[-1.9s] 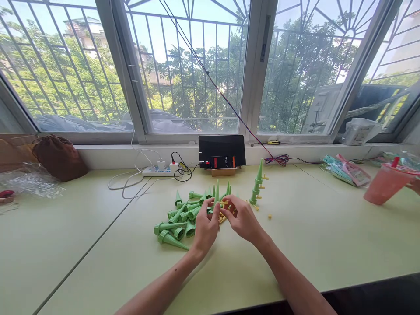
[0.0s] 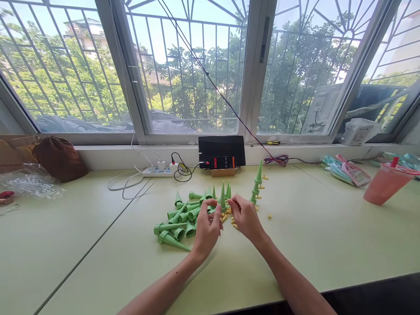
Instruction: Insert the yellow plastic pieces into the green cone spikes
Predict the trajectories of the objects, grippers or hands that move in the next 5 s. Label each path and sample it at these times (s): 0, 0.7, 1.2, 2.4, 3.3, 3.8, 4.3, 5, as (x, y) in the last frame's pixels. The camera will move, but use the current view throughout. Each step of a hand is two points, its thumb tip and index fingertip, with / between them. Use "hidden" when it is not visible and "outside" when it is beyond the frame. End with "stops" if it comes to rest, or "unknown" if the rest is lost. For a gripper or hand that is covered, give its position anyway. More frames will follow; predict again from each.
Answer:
green cone spike: (222, 199) (218, 212) (220, 210) (225, 211) (220, 206) (221, 206) (223, 209) (223, 209)
small yellow plastic piece: (228, 201) (224, 210) (224, 206) (229, 207) (226, 203) stops
left hand: (221, 206)/(219, 206) (213, 201)/(217, 230) (216, 201)/(224, 225) (232, 216)/(229, 217) (219, 204)/(229, 229) (219, 203)/(230, 225) (220, 203)/(229, 220) (225, 208)/(224, 219)

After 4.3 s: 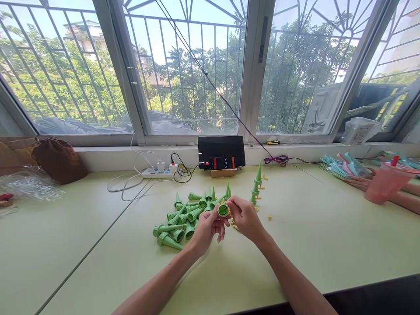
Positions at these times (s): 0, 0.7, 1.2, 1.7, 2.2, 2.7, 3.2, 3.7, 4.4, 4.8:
left hand: (220, 204)/(229, 222) (224, 209)/(223, 221) (228, 212)/(224, 221) (227, 213)/(225, 219) (225, 214)/(230, 214) (222, 210)/(225, 207) (223, 206)/(232, 231) (226, 210)/(232, 225) (232, 217)/(230, 219) (227, 215)/(228, 220)

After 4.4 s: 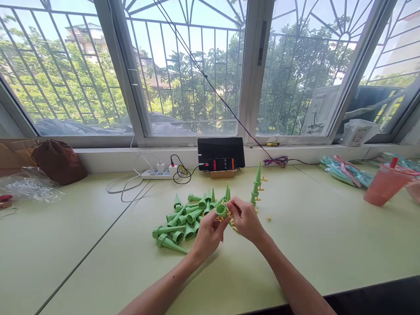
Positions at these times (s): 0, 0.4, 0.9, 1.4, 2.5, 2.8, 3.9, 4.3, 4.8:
left hand: (231, 219)/(230, 220) (227, 217)/(228, 221) (224, 209)/(223, 217) (218, 204)/(229, 227) (228, 215)/(226, 226) (231, 217)/(229, 221) (221, 207)/(228, 224) (223, 208)/(232, 225) (227, 212)/(225, 226)

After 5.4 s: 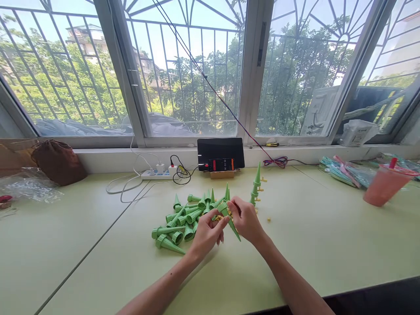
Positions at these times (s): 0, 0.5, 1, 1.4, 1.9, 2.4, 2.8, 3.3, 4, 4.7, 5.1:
green cone spike: (229, 220) (226, 214) (223, 212) (224, 210) (223, 216) (224, 213) (221, 208) (223, 211) (227, 206) (224, 211) (229, 219)
left hand: (232, 219)/(226, 222) (231, 220)/(226, 219) (228, 218)/(228, 209) (227, 215)/(226, 207) (221, 206)/(229, 229) (225, 210)/(227, 227) (231, 219)/(226, 224) (229, 219)/(228, 220) (225, 211)/(224, 211) (223, 208)/(230, 227) (229, 214)/(227, 226)

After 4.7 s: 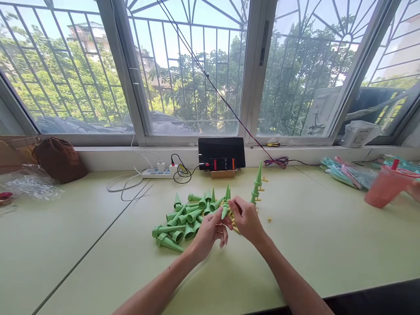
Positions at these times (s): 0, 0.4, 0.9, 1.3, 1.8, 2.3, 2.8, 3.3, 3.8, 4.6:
green cone spike: (225, 210) (229, 219) (230, 219) (225, 212) (228, 208) (225, 214) (222, 209) (223, 208) (222, 201) (223, 203)
left hand: (224, 208)/(231, 227) (230, 214)/(227, 225) (233, 219)/(229, 221) (231, 219)/(227, 223) (226, 212)/(226, 212) (228, 211)/(230, 233) (234, 224)/(225, 234) (226, 217)/(230, 208) (223, 212)/(222, 203) (226, 214)/(229, 211)
right hand: (230, 201)/(233, 213) (231, 201)/(236, 214) (231, 201)/(236, 214) (229, 202)/(237, 215) (234, 198)/(238, 211) (229, 203)/(235, 215) (229, 203)/(237, 215) (230, 200)/(236, 214) (227, 200)/(230, 213) (227, 210)/(235, 223)

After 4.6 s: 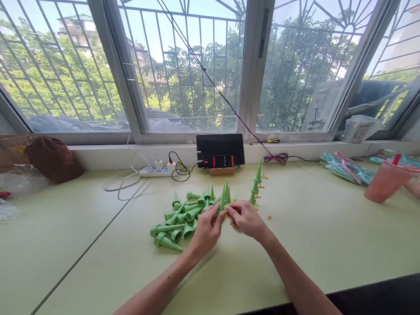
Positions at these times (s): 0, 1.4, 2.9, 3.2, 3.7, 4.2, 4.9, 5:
green cone spike: (222, 201) (224, 200) (222, 199) (222, 198) (218, 195) (224, 214) (226, 221) (227, 224)
left hand: (226, 212)/(229, 209) (227, 212)/(228, 201) (223, 208)/(225, 213) (224, 208)/(228, 211) (221, 205)/(222, 210) (230, 218)/(228, 213) (228, 214)/(227, 219) (229, 217)/(228, 223)
right hand: (227, 208)/(235, 221) (226, 206)/(235, 219) (222, 210)/(231, 216) (221, 210)/(230, 216) (222, 204)/(230, 214) (234, 190)/(239, 201) (229, 204)/(229, 206) (228, 206)/(229, 207)

